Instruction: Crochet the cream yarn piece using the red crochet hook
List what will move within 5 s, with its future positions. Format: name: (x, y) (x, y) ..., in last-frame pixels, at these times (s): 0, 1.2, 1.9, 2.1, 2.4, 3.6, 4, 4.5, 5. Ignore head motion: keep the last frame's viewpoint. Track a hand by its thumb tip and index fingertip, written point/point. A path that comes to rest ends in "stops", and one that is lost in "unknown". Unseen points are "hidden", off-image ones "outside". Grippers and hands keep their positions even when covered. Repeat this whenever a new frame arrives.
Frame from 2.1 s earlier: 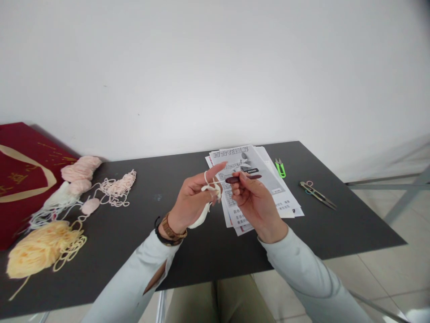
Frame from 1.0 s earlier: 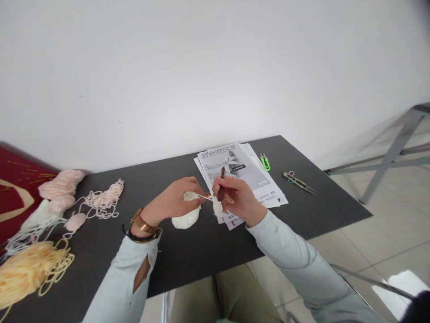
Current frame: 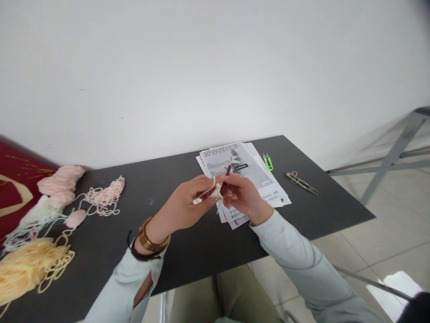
red crochet hook: (226, 177) (231, 175) (229, 177) (230, 179) (234, 178) (239, 181) (234, 195) (226, 183) (232, 184)
cream crochet piece: (217, 190) (213, 181) (219, 191) (218, 191) (206, 186) (206, 181) (205, 186) (199, 197) (200, 203)
left hand: (217, 198)/(227, 190) (221, 182)/(210, 161) (215, 194)/(221, 172) (213, 193)/(220, 170) (206, 188)/(210, 160) (209, 183)/(205, 154) (200, 186)/(203, 155) (193, 196)/(211, 162) (194, 199)/(214, 169)
right hand: (222, 178)/(221, 186) (218, 177)/(219, 175) (217, 186)/(218, 181) (218, 186)/(219, 181) (223, 182)/(222, 178) (228, 180)/(228, 176) (225, 195)/(221, 188) (231, 181)/(223, 179) (235, 178)/(228, 183)

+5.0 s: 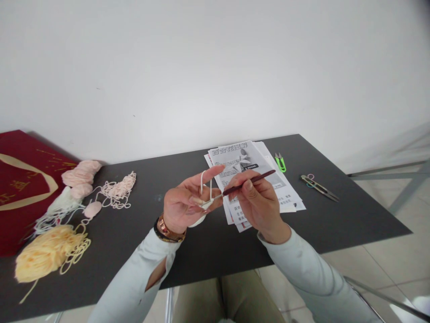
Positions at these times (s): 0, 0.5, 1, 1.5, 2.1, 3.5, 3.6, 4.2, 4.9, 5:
red crochet hook: (241, 186) (245, 185) (258, 203) (242, 221) (233, 216) (231, 208) (234, 207) (244, 208) (249, 191) (247, 190)
cream crochet piece: (206, 204) (203, 205) (204, 199) (208, 187) (205, 180) (209, 180) (209, 181) (203, 185) (201, 199) (200, 201)
left hand: (200, 200)/(221, 169) (199, 201)/(221, 171) (201, 194)/(220, 165) (206, 184)/(216, 154) (204, 180)/(204, 146) (209, 185)/(200, 149) (208, 185)/(202, 150) (199, 186)/(200, 152) (198, 195)/(210, 167) (197, 197)/(211, 169)
right hand: (244, 180)/(236, 185) (251, 180)/(242, 184) (246, 205)/(237, 202) (229, 221)/(225, 214) (225, 214)/(220, 209) (229, 214)/(217, 204) (233, 211)/(220, 202) (237, 210)/(232, 205) (253, 191)/(246, 188) (253, 187)/(246, 186)

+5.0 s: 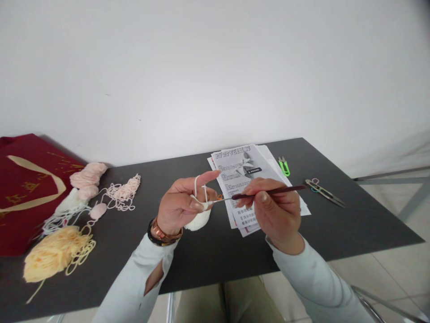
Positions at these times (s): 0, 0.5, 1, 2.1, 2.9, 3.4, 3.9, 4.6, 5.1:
red crochet hook: (253, 195) (241, 182) (242, 180) (237, 199) (234, 205) (232, 204) (238, 195) (239, 190) (246, 189)
cream crochet piece: (206, 205) (215, 187) (214, 185) (219, 186) (211, 183) (212, 182) (217, 187) (212, 180) (219, 179)
left hand: (203, 201)/(216, 173) (216, 194)/(222, 165) (220, 189)/(226, 171) (222, 185)/(209, 159) (219, 182)/(212, 159) (214, 182)/(200, 155) (209, 179)/(197, 153) (215, 185)/(204, 157) (220, 180)/(214, 159)
right hand: (258, 192)/(251, 191) (245, 176)/(239, 177) (244, 174)/(238, 176) (236, 202)/(225, 192) (232, 208)/(223, 198) (235, 209)/(224, 203) (240, 201)/(237, 193) (240, 198)/(237, 190) (242, 189)/(240, 182)

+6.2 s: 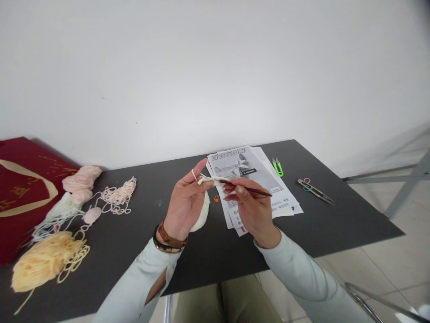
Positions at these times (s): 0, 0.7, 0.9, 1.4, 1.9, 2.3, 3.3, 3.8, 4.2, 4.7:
red crochet hook: (236, 186) (241, 182) (241, 183) (246, 187) (248, 187) (238, 181) (237, 181) (235, 192) (240, 192) (242, 183)
cream crochet piece: (214, 180) (216, 188) (213, 190) (213, 199) (214, 207) (219, 195) (219, 187) (214, 187) (216, 186) (213, 192)
left hand: (212, 182)/(208, 160) (208, 184)/(206, 161) (206, 187)/(208, 165) (205, 196)/(215, 172) (208, 200)/(220, 177) (217, 196)/(217, 174) (223, 189)/(215, 164) (221, 184)/(210, 164) (217, 183)/(213, 163) (211, 188)/(215, 167)
right hand: (236, 187)/(235, 182) (244, 181)/(241, 178) (245, 183)/(242, 180) (249, 188)/(244, 188) (253, 186)/(248, 186) (243, 174)/(238, 177) (237, 176)/(232, 175) (230, 194)/(227, 184) (235, 192)/(232, 189) (245, 182)/(242, 178)

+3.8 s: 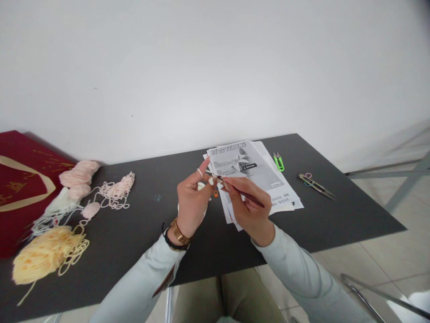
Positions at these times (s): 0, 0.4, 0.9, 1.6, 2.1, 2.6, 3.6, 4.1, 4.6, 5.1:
red crochet hook: (234, 188) (239, 187) (241, 178) (244, 181) (245, 180) (238, 173) (235, 178) stops
cream crochet piece: (212, 182) (214, 181) (211, 187) (209, 203) (210, 209) (221, 183) (219, 200) (233, 204) (236, 205) (233, 200)
left hand: (220, 179)/(208, 159) (215, 178)/(211, 157) (208, 183)/(213, 161) (203, 193)/(215, 173) (210, 201)/(219, 182) (224, 185)/(224, 170) (193, 191)/(195, 202) (209, 187)/(206, 192) (208, 180)/(208, 182) (225, 212)/(237, 175)
right hand: (228, 190)/(225, 179) (233, 187)/(231, 184) (244, 176)/(241, 173) (248, 180)/(245, 180) (251, 175)/(246, 177) (239, 168)/(234, 170) (232, 176)/(229, 178) (231, 181)/(230, 187) (234, 184)/(235, 190) (233, 179)/(234, 184)

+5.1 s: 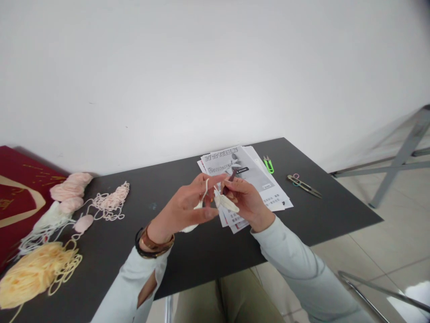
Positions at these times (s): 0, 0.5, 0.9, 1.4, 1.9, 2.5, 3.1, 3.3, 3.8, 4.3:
red crochet hook: (227, 184) (228, 181) (230, 179) (230, 189) (229, 182) (235, 181) (240, 187) (240, 190) (228, 218) (231, 195)
cream crochet piece: (226, 202) (218, 192) (218, 187) (212, 187) (211, 186) (215, 201) (215, 203) (214, 203) (209, 195) (210, 178)
left hand: (218, 212)/(227, 179) (218, 192)/(212, 165) (218, 191)/(213, 164) (214, 187)/(207, 168) (212, 193)/(214, 172) (212, 205)/(218, 187) (212, 206)/(218, 187) (212, 205)/(217, 194) (205, 195)/(208, 179) (208, 185)/(205, 169)
right hand: (225, 183)/(226, 187) (222, 179)/(219, 181) (227, 177)/(222, 176) (222, 190)/(218, 184) (227, 183)/(224, 180) (235, 178)/(229, 184) (236, 185)/(231, 189) (232, 192)/(227, 194) (216, 212)/(205, 209) (223, 197)/(218, 191)

